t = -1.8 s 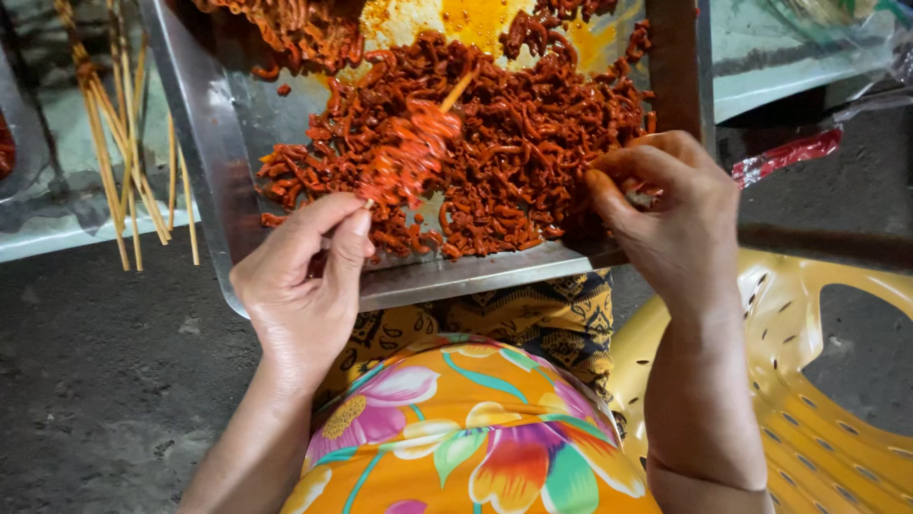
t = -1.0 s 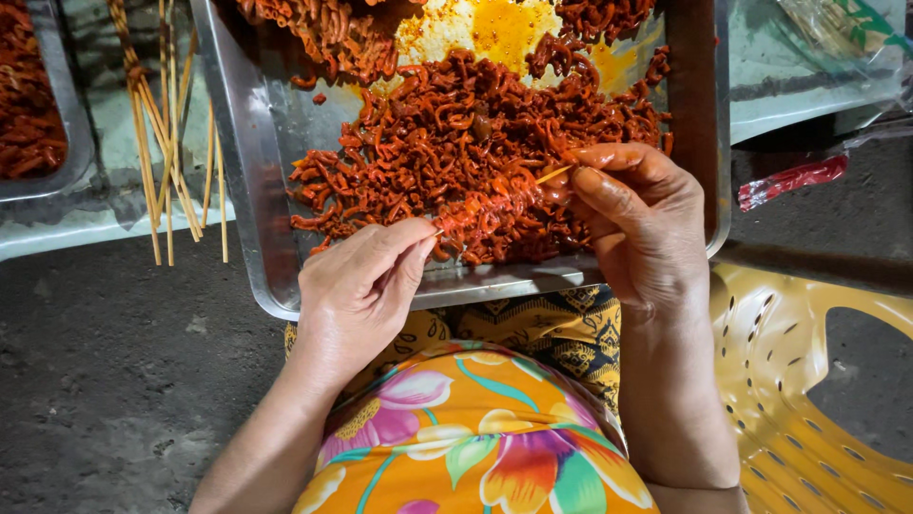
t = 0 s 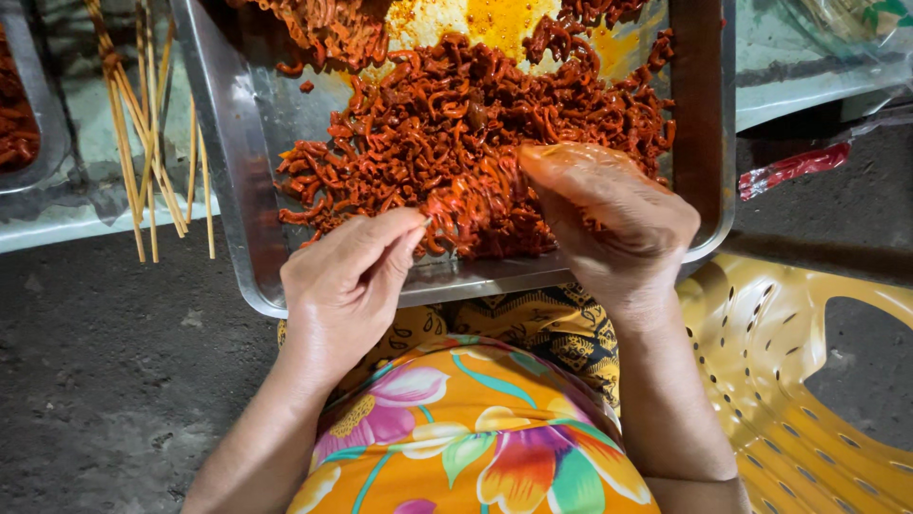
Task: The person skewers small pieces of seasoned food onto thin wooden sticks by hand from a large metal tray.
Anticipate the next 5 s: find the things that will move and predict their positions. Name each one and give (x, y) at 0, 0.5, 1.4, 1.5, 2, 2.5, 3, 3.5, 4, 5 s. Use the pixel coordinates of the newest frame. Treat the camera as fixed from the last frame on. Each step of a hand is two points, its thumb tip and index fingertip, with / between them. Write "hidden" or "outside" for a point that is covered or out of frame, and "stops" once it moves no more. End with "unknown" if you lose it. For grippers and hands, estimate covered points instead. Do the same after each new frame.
wooden skewer with red seasoned food: (474, 193) (437, 148) (435, 149) (436, 150) (441, 149) (440, 151) stops
left hand: (418, 231)/(414, 217) (386, 214)/(376, 199) (386, 213)/(376, 196) (385, 212)/(378, 197) (390, 214)/(380, 196) (387, 215)/(378, 200) (386, 212)/(376, 197) (388, 213)/(378, 199) (386, 213)/(377, 199) (380, 213)/(371, 199)
right hand: (544, 178)/(541, 157) (644, 129)/(654, 96) (628, 150)/(640, 103) (606, 167)/(612, 124) (518, 195)/(520, 174) (653, 128)/(659, 95) (596, 123)/(586, 104) (537, 179)/(553, 139) (540, 286)/(531, 249) (657, 166)/(656, 147)

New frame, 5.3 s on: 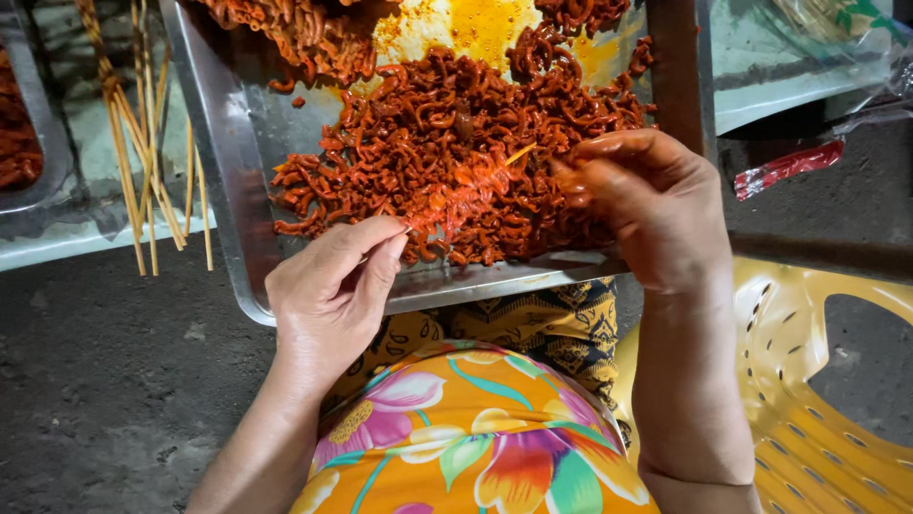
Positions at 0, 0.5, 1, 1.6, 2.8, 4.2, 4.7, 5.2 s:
wooden skewer with red seasoned food: (462, 193) (467, 196) (470, 202) (469, 196) (471, 202) (485, 221) stops
piece of red seasoned food: (569, 174) (547, 152) (540, 158) (531, 154) (513, 173) (527, 201) stops
left hand: (399, 240)/(395, 226) (404, 237)/(400, 223) (412, 241)/(407, 225) (412, 237)/(407, 224) (413, 241)/(408, 229) (417, 251)/(413, 242) stops
right hand: (595, 162)/(597, 137) (556, 169)/(561, 139) (563, 158)/(566, 136) (573, 149)/(571, 134) (539, 164)/(543, 141) (541, 198)/(534, 163) (540, 197)/(543, 170) (564, 181)/(551, 139)

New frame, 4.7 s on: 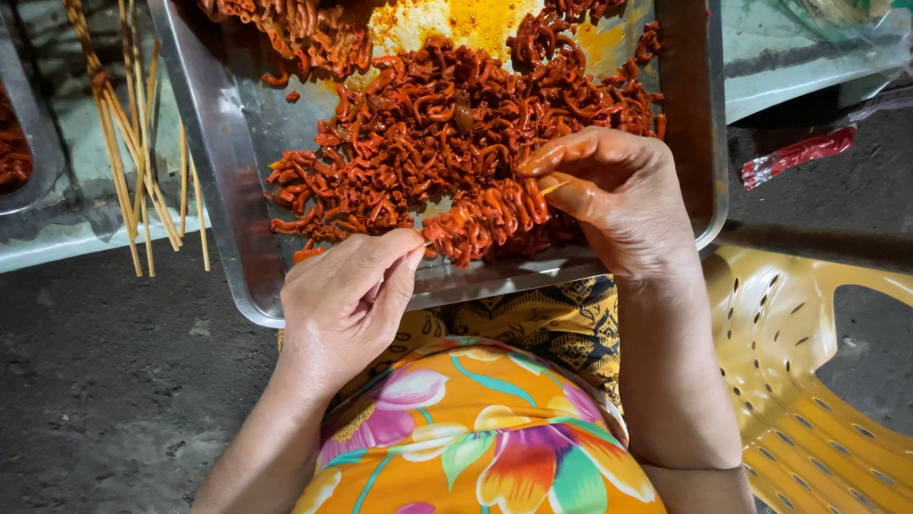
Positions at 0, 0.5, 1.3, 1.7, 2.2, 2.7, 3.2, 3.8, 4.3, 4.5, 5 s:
wooden skewer with red seasoned food: (486, 218) (485, 215) (470, 194) (468, 190) (469, 192) (470, 194) (487, 216) (481, 209) (473, 201) (479, 197) (475, 187)
piece of red seasoned food: hidden hidden hidden hidden hidden (633, 199) (567, 180) (543, 176) (514, 164) hidden hidden
left hand: (419, 248)/(415, 239) (421, 248)/(417, 239) (404, 235)/(399, 225) (404, 233)/(397, 223) (409, 233)/(401, 223) (406, 233)/(401, 223) (420, 249)/(418, 237) (416, 253)/(417, 242) (414, 249)/(411, 232) (416, 244)/(409, 232) (409, 235)/(404, 229)
right hand: (543, 191)/(546, 163) (568, 174)/(555, 131) (604, 185)/(594, 129) (690, 200)/(703, 181) (628, 196)/(635, 191) (653, 195)/(658, 171) (603, 171)/(609, 152) (579, 171)/(586, 153) (538, 168)/(546, 143) (627, 135)/(603, 115) (687, 167)/(700, 144)

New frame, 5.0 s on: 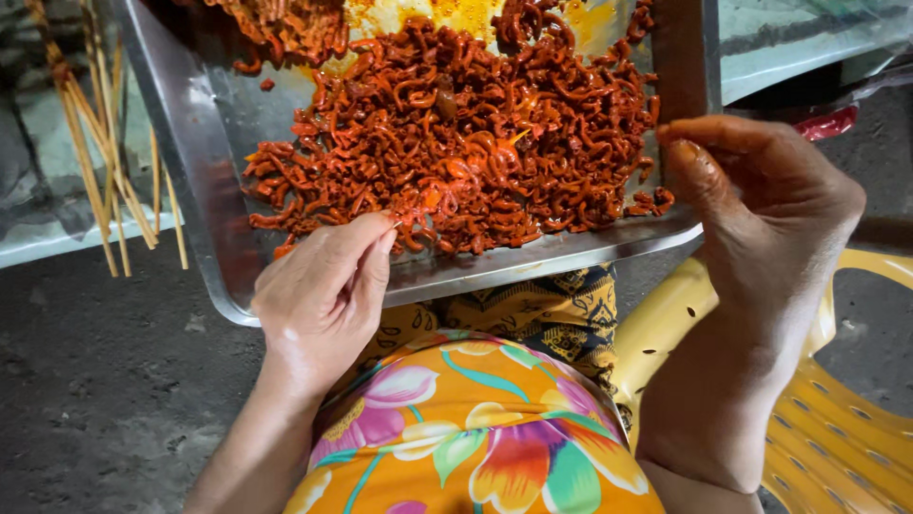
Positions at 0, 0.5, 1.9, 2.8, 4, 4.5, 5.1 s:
wooden skewer with red seasoned food: (456, 178) (458, 181) (476, 210) (469, 205) (427, 174) (415, 163) (419, 156)
piece of red seasoned food: hidden (592, 199) (541, 175) (520, 173) hidden hidden hidden
left hand: (389, 230)/(383, 224) (390, 227)/(380, 221) (401, 252)/(394, 238) (393, 250)/(391, 233) (366, 234)/(352, 221) (353, 223)/(340, 212) (359, 217)/(346, 206)
right hand: (679, 152)/(693, 127) (599, 199)/(611, 180) (580, 167)/(573, 151) (557, 184)/(563, 157) (522, 70)/(517, 13) (520, 148)/(501, 113) (577, 220)/(571, 195)

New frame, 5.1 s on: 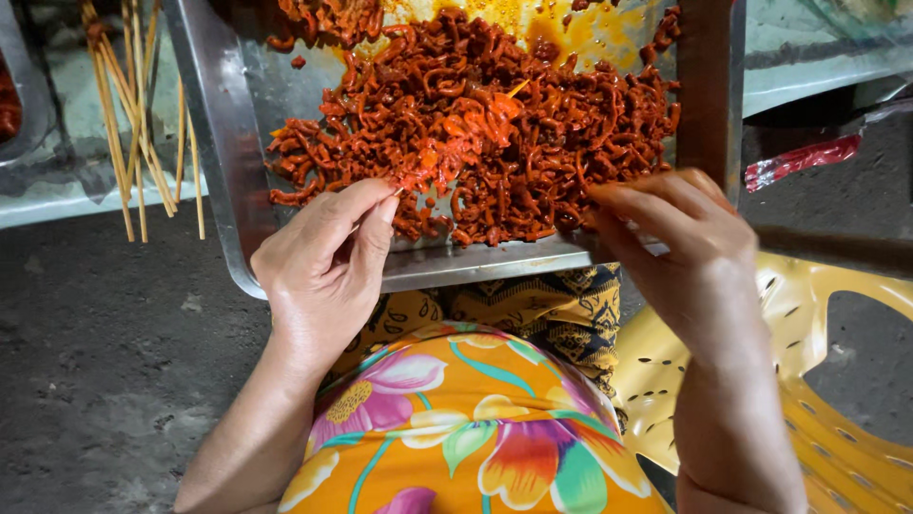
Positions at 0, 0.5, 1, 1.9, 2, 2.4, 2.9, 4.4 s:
right hand: (603, 216)/(601, 190) (560, 195)/(564, 172) (632, 208)/(630, 178) (449, 226)/(443, 201) (451, 252)/(412, 201) (560, 236)/(538, 197) (615, 135)/(628, 116) (534, 216)/(533, 191)

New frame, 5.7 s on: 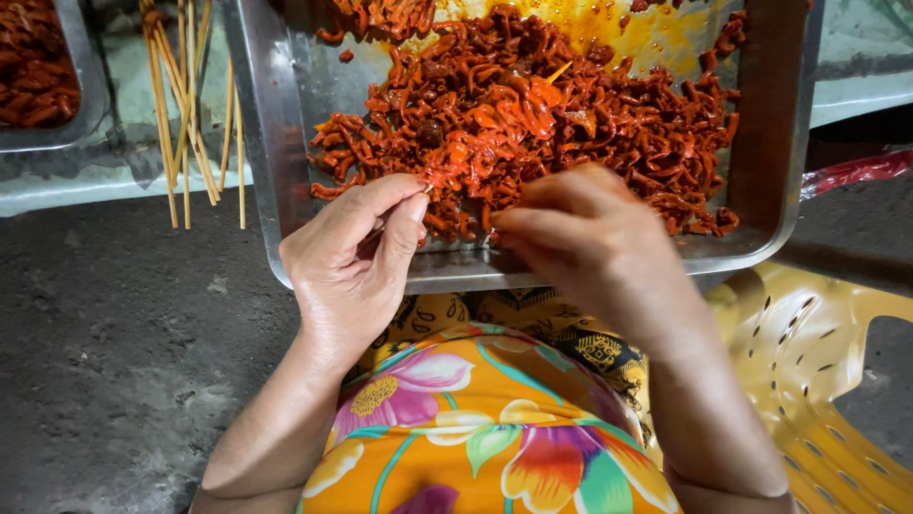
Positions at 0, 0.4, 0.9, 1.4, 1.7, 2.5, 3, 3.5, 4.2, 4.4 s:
wooden skewer with red seasoned food: (494, 130) (498, 128) (490, 136) (479, 143) (474, 144) (478, 141) (477, 134) (484, 133) stops
piece of red seasoned food: hidden (501, 199) (572, 181) hidden hidden hidden hidden hidden hidden hidden
right hand: (520, 241)/(504, 216) (526, 217)/(523, 191) (603, 167)/(592, 149) (555, 190)/(588, 123) (471, 209)/(510, 146) (630, 188)/(653, 127) (608, 211)/(633, 108) (622, 198)/(628, 166) (541, 139)/(564, 114) (606, 126)/(615, 102)

